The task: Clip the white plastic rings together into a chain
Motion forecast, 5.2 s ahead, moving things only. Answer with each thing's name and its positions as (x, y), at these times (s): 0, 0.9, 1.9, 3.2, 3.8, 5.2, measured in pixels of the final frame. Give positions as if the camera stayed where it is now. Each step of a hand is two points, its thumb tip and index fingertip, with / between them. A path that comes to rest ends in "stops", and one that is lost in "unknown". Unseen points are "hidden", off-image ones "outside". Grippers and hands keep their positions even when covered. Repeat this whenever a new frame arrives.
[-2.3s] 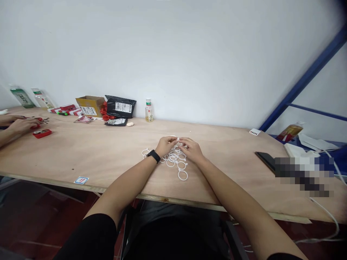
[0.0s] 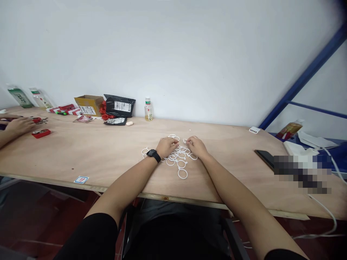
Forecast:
white plastic ring: (172, 136) (177, 143) (184, 140) hidden hidden hidden
left hand: (178, 144)/(179, 143) (178, 141)/(178, 141) (172, 135)/(172, 139) (180, 143)/(180, 143) (181, 144)/(179, 145) (180, 141)/(180, 142)
right hand: (188, 142)/(186, 143) (179, 142)/(178, 141) (186, 143)/(186, 144) (180, 149)/(180, 149) (182, 142)/(182, 144) (187, 141)/(183, 137)

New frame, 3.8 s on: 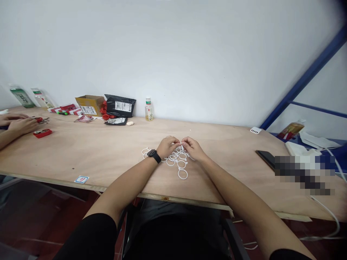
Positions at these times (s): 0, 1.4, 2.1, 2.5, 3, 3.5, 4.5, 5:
left hand: (181, 144)/(179, 145) (180, 141)/(181, 142) (180, 142)/(180, 144) (181, 144)/(181, 146) (180, 145)/(182, 147) (178, 143)/(178, 144) (177, 137)/(178, 144) (178, 142)/(178, 144)
right hand: (182, 142)/(182, 144) (187, 141)/(184, 137) (181, 144)/(181, 142) (181, 144)/(182, 144) (181, 145)/(183, 145) (183, 142)/(183, 141) (178, 151)/(174, 147) (183, 148)/(181, 148)

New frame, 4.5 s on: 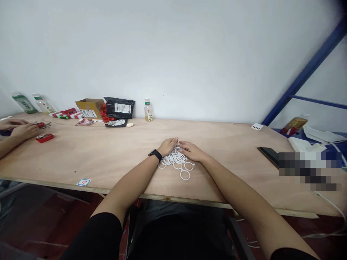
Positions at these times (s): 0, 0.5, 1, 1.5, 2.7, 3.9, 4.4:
white plastic ring: hidden hidden (181, 147) (180, 147) (184, 146) (187, 136) (187, 136)
left hand: (178, 137)/(179, 144) (179, 141)/(179, 143) (182, 149)/(181, 149) (178, 150)/(179, 148) (183, 149)/(182, 149) (182, 152)/(179, 151) (182, 145)/(181, 147)
right hand: (179, 150)/(175, 147) (184, 147)/(182, 148) (184, 147)/(182, 147) (182, 150)/(182, 150) (188, 145)/(183, 145) (185, 147)/(183, 147) (186, 142)/(183, 142)

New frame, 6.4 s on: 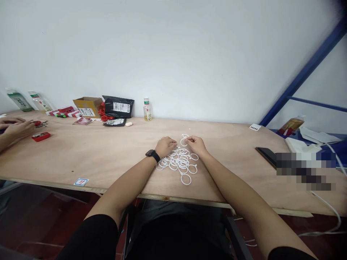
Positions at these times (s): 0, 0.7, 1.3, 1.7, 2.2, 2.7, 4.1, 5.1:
white plastic ring: hidden (175, 145) (178, 145) (181, 145) (183, 137) (184, 141) hidden hidden
white plastic ring: hidden hidden hidden hidden hidden (179, 151) (185, 140) hidden
left hand: (176, 143)/(176, 143) (174, 142)/(173, 143) (178, 142)/(177, 143) (180, 143)/(178, 146) (179, 147)/(179, 145) (180, 150)/(179, 150) (181, 148)/(181, 146) (181, 143)/(181, 145)
right hand: (185, 140)/(185, 141) (179, 146)/(178, 143) (180, 145)/(178, 143) (184, 144)/(180, 142) (185, 139)/(184, 134) (189, 139)/(188, 137) (188, 140)/(186, 136) (182, 144)/(180, 140)

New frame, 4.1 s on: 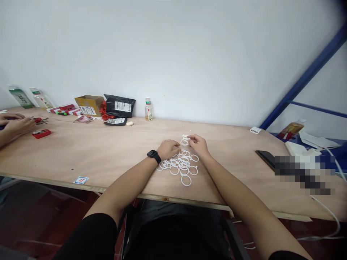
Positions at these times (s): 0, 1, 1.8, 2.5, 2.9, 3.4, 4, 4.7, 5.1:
left hand: (181, 149)/(181, 147) (181, 144)/(181, 146) (178, 145)/(180, 144) (177, 145)/(179, 144) (175, 146)/(178, 147) (175, 144)/(177, 138) (179, 149)/(184, 147) (180, 152)/(187, 151) (179, 152)/(186, 152)
right hand: (188, 141)/(186, 138) (183, 145)/(181, 141) (183, 145)/(180, 146) (182, 146)/(179, 146) (180, 149)/(179, 150) (187, 144)/(185, 142) (186, 147)/(186, 148) (181, 148)/(183, 149) (181, 149)/(183, 149)

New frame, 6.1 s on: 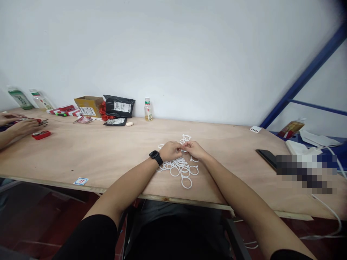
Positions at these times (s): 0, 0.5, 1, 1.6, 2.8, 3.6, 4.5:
white plastic ring: (184, 148) (186, 141) hidden hidden hidden hidden hidden
white plastic ring: (195, 159) (195, 159) (195, 158) (182, 146) (185, 147) hidden hidden
white plastic ring: hidden hidden hidden hidden (164, 149) (175, 145) (181, 149)
left hand: (180, 152)/(185, 151) (176, 146)/(183, 140) (178, 147)/(183, 146) (178, 146)/(181, 142) (163, 141)/(164, 143) (172, 143)/(174, 143) (181, 148)/(180, 149)
right hand: (180, 148)/(183, 148) (191, 140)/(192, 140) (193, 158)/(190, 156) (182, 145)/(185, 144) (186, 145)/(183, 144) (179, 148)/(179, 149) (185, 147)/(181, 149)

